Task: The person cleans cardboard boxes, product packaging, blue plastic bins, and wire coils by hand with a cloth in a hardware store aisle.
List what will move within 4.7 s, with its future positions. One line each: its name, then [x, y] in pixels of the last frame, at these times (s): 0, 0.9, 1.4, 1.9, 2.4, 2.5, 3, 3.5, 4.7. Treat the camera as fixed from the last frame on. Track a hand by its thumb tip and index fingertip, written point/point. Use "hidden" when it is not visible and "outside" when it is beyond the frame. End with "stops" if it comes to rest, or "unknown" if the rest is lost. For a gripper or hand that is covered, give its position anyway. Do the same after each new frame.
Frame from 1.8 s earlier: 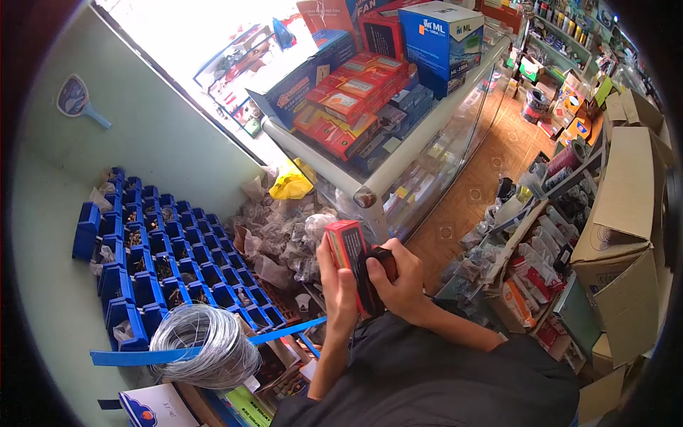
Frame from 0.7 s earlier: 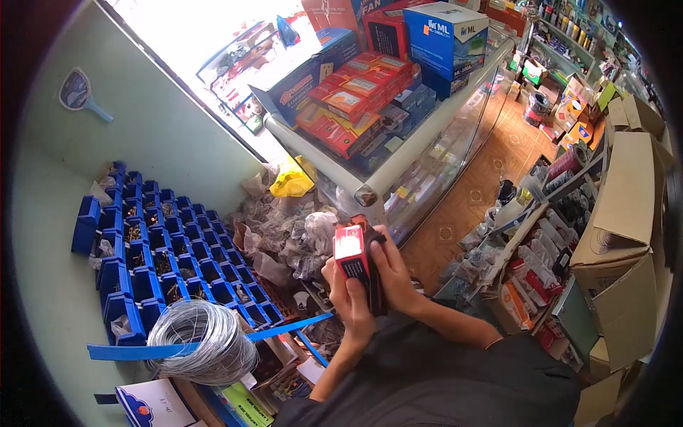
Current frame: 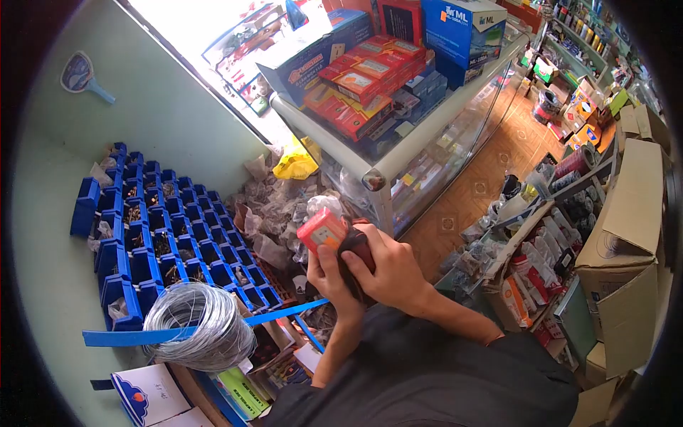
red power socket box: [326, 237] [318, 266] [303, 308] [328, 407] [340, 426] outside outside outside hidden
dark reddish-brown cloth: [355, 256] [376, 282] [361, 297] [346, 284] [346, 277] [348, 276] [352, 281] [357, 278] [449, 260]
left hand: [315, 248]/[332, 233] [305, 273]/[307, 258] [295, 319]/[288, 305] [315, 408]/[317, 407] [328, 421]/outside [328, 420]/outside [327, 419]/outside [329, 418]/[318, 424] [365, 132]/[342, 111]
right hand: [344, 255]/[357, 229] [352, 254]/[358, 265] [321, 281]/[329, 289] [321, 277]/[338, 279] [324, 277]/[338, 268] [326, 275]/[340, 267] [331, 279]/[343, 272] [340, 272]/[350, 268] [445, 244]/[450, 250]

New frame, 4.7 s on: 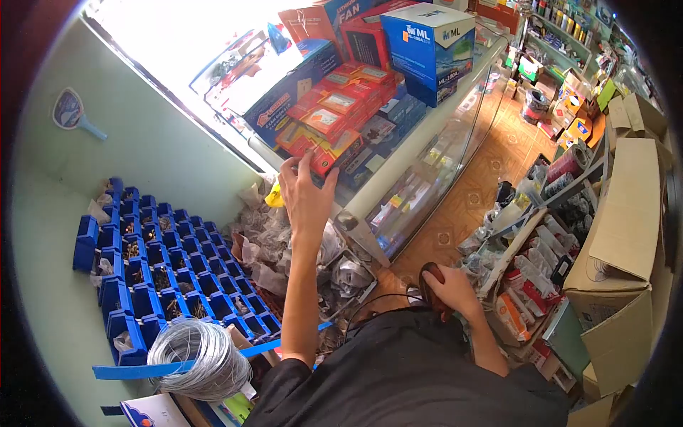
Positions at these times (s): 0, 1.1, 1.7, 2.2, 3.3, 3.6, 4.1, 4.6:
dark reddish-brown cloth: [432, 288] [421, 293] [320, 296] [344, 275] [355, 258] [346, 294] [345, 298] [348, 301]
red and yellow product box: [323, 158] [276, 222] [308, 299] [326, 298] [338, 298] [302, 277] [311, 277] [313, 280]
left hand: [334, 172]/[309, 153] [250, 232]/[257, 209] [290, 300]/[310, 276] [310, 297]/[312, 268] [325, 291]/[331, 264] [265, 272]/[290, 246] [297, 271]/[315, 253] [305, 273]/[307, 262]
right hand: [427, 273]/[434, 277] [430, 266]/[415, 272] [301, 288]/[317, 272] [326, 264]/[336, 264] [340, 251]/[346, 249] [339, 271]/[337, 269] [332, 282]/[340, 279] [339, 279]/[335, 279]

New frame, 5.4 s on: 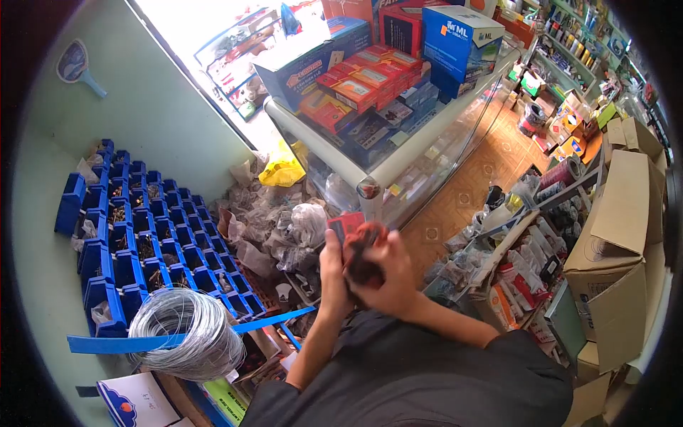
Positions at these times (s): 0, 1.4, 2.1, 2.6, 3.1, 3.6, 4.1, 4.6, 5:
dark reddish-brown cloth: [364, 256] [391, 244] [385, 266] [381, 257] [398, 231] [360, 272] [369, 281] [364, 286] [355, 248]
red and yellow product box: [346, 237] [359, 260] [356, 257] [356, 241] [375, 266] [342, 241] [342, 262] [321, 257] [347, 264]
left hand: [324, 231]/[361, 225] [352, 245]/[366, 237] [333, 242]/[351, 230] [356, 252]/[353, 223] [370, 263]/[381, 247] [320, 245]/[353, 237] [302, 247]/[330, 234] [316, 252]/[323, 239] [369, 269]/[348, 238]
right hand: [351, 267]/[366, 249] [376, 232]/[386, 226] [374, 249]/[376, 242] [373, 243]/[378, 234] [375, 244]/[392, 228] [345, 273]/[359, 259] [365, 249]/[359, 256] [350, 269]/[358, 261] [349, 250]/[355, 233]

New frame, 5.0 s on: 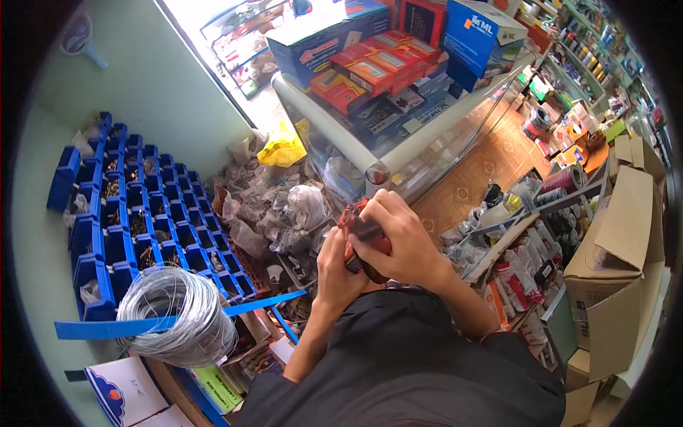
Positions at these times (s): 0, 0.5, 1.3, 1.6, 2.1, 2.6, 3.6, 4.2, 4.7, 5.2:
dark reddish-brown cloth: [364, 235] [379, 230] [358, 259] [362, 229] [360, 258] [385, 260] [393, 233] [371, 277] [383, 265] [398, 229]
red and yellow product box: [351, 251] [372, 262] [329, 243] [353, 272] [335, 269] [363, 258] [367, 270] [323, 256] [359, 255] [372, 257]
left hand: [374, 258]/[355, 224] [374, 267]/[369, 235] [329, 237]/[331, 214] [327, 251]/[354, 234] [313, 247]/[336, 226] [359, 265]/[363, 234] [335, 244]/[359, 232] [290, 236]/[309, 229] [351, 240]/[363, 228] [351, 249]/[369, 229]
right hand: [358, 237]/[366, 219] [370, 210]/[370, 219] [351, 254]/[357, 245] [353, 237]/[360, 223] [347, 250]/[357, 236] [373, 241]/[381, 240] [388, 223]/[382, 227] [355, 278]/[359, 272] [374, 251]/[378, 249] [382, 213]/[385, 220]

